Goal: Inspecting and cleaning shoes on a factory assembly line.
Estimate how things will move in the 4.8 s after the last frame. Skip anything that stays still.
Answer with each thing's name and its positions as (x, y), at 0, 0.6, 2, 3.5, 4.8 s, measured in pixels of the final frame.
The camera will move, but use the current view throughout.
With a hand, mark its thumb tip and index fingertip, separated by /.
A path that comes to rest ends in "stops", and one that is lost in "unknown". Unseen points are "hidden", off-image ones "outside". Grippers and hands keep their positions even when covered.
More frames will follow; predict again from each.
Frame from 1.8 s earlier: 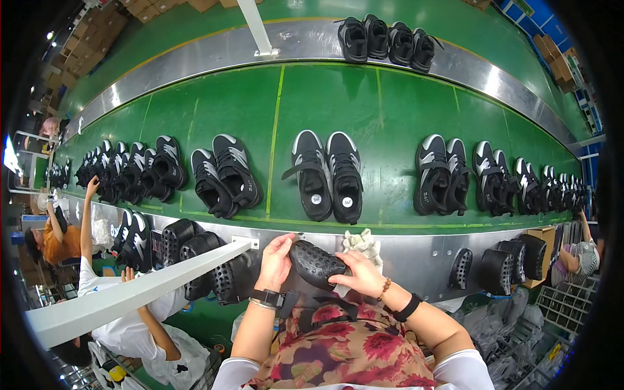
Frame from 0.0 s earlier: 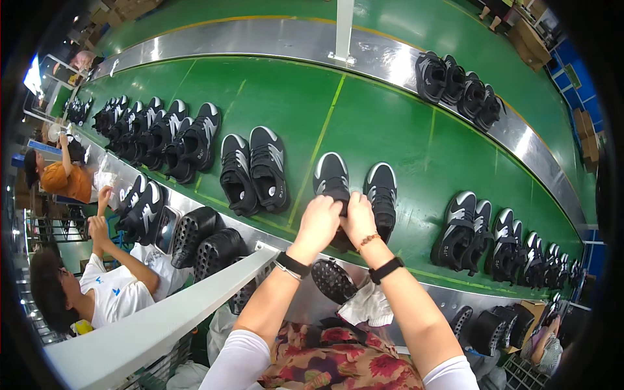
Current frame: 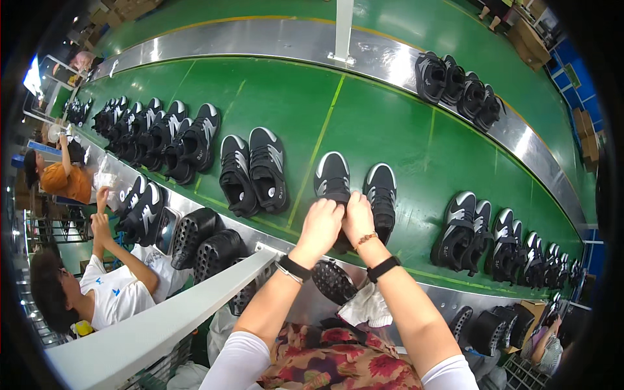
black and silver sneaker: (332, 185) (321, 186) (267, 181) stops
black and silver sneaker: (454, 230) (454, 230) (413, 206) (353, 191) (353, 191)
black and silver sneaker: (478, 236) (478, 236) (447, 221) (413, 209) (399, 214)
left hand: (334, 218)/(339, 205) (331, 222)/(328, 206) (386, 244)/(382, 231) (406, 217)/(408, 211) (384, 232)/(391, 223)
right hand: (340, 213)/(350, 197) (338, 198)/(335, 192) (401, 254)/(412, 250) (416, 253)/(423, 250) (417, 217)/(415, 217)

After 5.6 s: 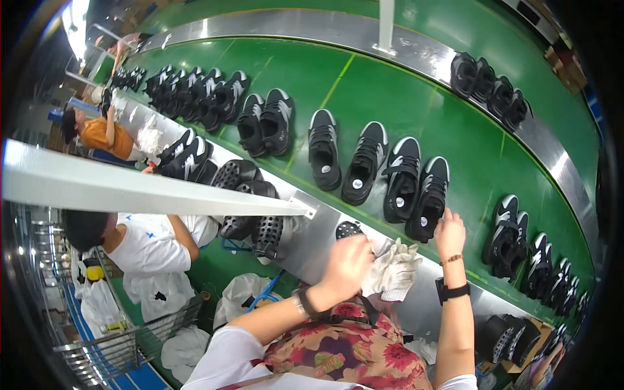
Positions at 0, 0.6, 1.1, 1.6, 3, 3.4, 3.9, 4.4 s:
black and silver sneaker: (402, 179) (402, 179) (402, 179) (402, 179) (379, 170) (382, 173) (382, 173) (381, 183)
black and silver sneaker: (429, 198) (436, 187) stops
black perforated shoe insert: (349, 234) (349, 234) (361, 245) (433, 233) hidden hidden hidden hidden
stack of black shoe inserts: (270, 235) (266, 239) (326, 250) (356, 244) stops
left hand: (370, 258)/(371, 241) (276, 257)/(250, 240) (333, 273)/(312, 252) (377, 222)/(378, 211) (392, 193)/(388, 182) (394, 206)/(401, 193) (392, 199)/(392, 187) (369, 195)/(368, 197)
right hand: (444, 220)/(447, 206) (362, 239)/(360, 234) (364, 268)/(377, 247) (436, 251)/(449, 240) (392, 208)/(405, 199) (395, 199)/(407, 193) (400, 185)/(399, 178) (396, 185)/(393, 179)

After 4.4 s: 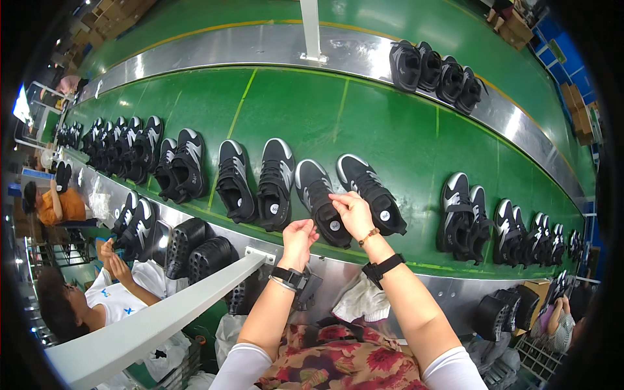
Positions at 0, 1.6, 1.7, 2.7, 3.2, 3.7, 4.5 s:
black and silver sneaker: (321, 202) (256, 172) stops
black and silver sneaker: (454, 213) (399, 196) (395, 197) (367, 198) (368, 198) (348, 191) (348, 191)
black and silver sneaker: (477, 223) (430, 210) (427, 212) (404, 209) (404, 209) (404, 209) (399, 191)
stack of black shoe inserts: (498, 320) (498, 320) (498, 320) (503, 323) (433, 299) stops
left hand: (310, 219)/(310, 220) (373, 227)/(367, 210) (374, 224)/(366, 206) (355, 217)/(343, 197) (359, 221)/(350, 205) (376, 227)/(375, 215) (396, 220)/(397, 218)
right hand: (335, 203)/(331, 196) (399, 241)/(406, 229) (394, 243)/(403, 226) (484, 332)/(503, 329) (415, 314)/(443, 310) (440, 330)/(458, 324) (398, 231)/(401, 227)

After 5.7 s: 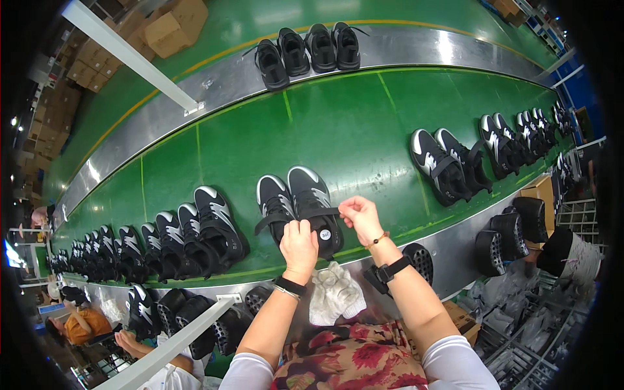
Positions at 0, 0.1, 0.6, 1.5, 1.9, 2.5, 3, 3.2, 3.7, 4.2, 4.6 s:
black and silver sneaker: (276, 207) (276, 207) (276, 207) (276, 207) (276, 207) (275, 214) (265, 217) (271, 215) (262, 221) (270, 227) (269, 228)
stack of black shoe inserts: (258, 300) (258, 300) (272, 304) (291, 310) (296, 309) stops
black perforated shoe insert: hidden hidden hidden (286, 309) (305, 277) (314, 250) (304, 245) hidden hidden hidden hidden
left hand: (313, 233)/(307, 228) (314, 232)/(307, 228) (265, 284)/(256, 275) (270, 297)/(266, 294) (262, 262)/(262, 258) (297, 229)/(287, 224) (283, 232)/(277, 225) (290, 234)/(287, 231) (278, 247)/(268, 232) (260, 251)/(261, 249) (268, 251)/(263, 248)
right hand: (338, 205)/(339, 205) (336, 215)/(337, 214) (325, 268)/(323, 263) (311, 321)/(296, 298) (317, 296)/(320, 270) (325, 255)/(330, 236) (300, 239)/(300, 214) (298, 223)/(297, 209) (283, 224)/(280, 217) (275, 224)/(272, 218) (274, 226)/(272, 220)

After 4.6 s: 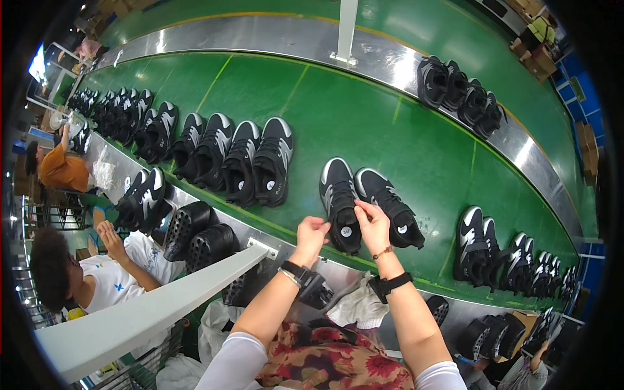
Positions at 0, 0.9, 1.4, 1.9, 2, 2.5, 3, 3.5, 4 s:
black and silver sneaker: (340, 205) (315, 196) (302, 181) (306, 189) stops
black and silver sneaker: (389, 207) (355, 194) (333, 180) stops
black and silver sneaker: (432, 82) (432, 82) (437, 79) (404, 205) (396, 227) (411, 223) stops
black and silver sneaker: (454, 85) (454, 85) (459, 76) (424, 208) (415, 227) (414, 225) (412, 221) (399, 204) (413, 223)
black perforated shoe insert: hidden hidden hidden hidden hidden (434, 317) (440, 309) (395, 276) (397, 276)
left hand: (328, 225)/(323, 219) (306, 210)/(299, 201) (312, 240)/(312, 222) (368, 234)/(363, 218) (377, 239)/(369, 225) (373, 229)/(365, 214) (427, 237)/(431, 229) (416, 245)/(419, 236) (439, 198)/(435, 203)
right hand: (358, 209)/(358, 202) (369, 219)/(373, 211) (436, 102)/(446, 84) (399, 249)/(405, 234) (395, 276)/(399, 256) (418, 333)/(439, 329) (432, 329)/(449, 318) (400, 281)/(401, 257) (410, 278)/(408, 255)

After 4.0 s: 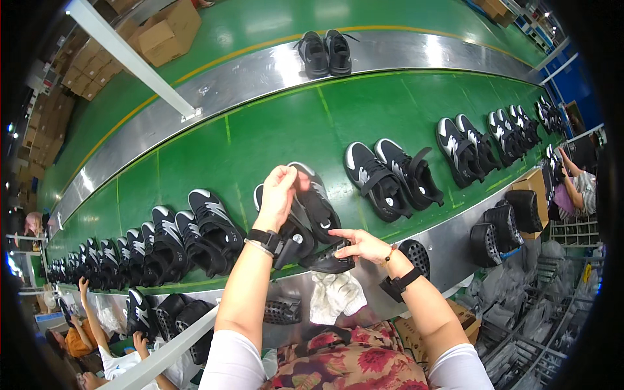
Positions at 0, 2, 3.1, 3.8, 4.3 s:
black and silver sneaker: (316, 202) (297, 192) (306, 198) stops
left hand: (299, 172)/(301, 178) (311, 216)/(310, 209) (296, 219)/(291, 212) (307, 219)/(293, 200) (291, 249)/(280, 234)
right hand: (337, 254)/(329, 233) (315, 214)/(319, 197) (321, 210)/(322, 209) (321, 215)/(323, 206) (337, 227)/(339, 215)

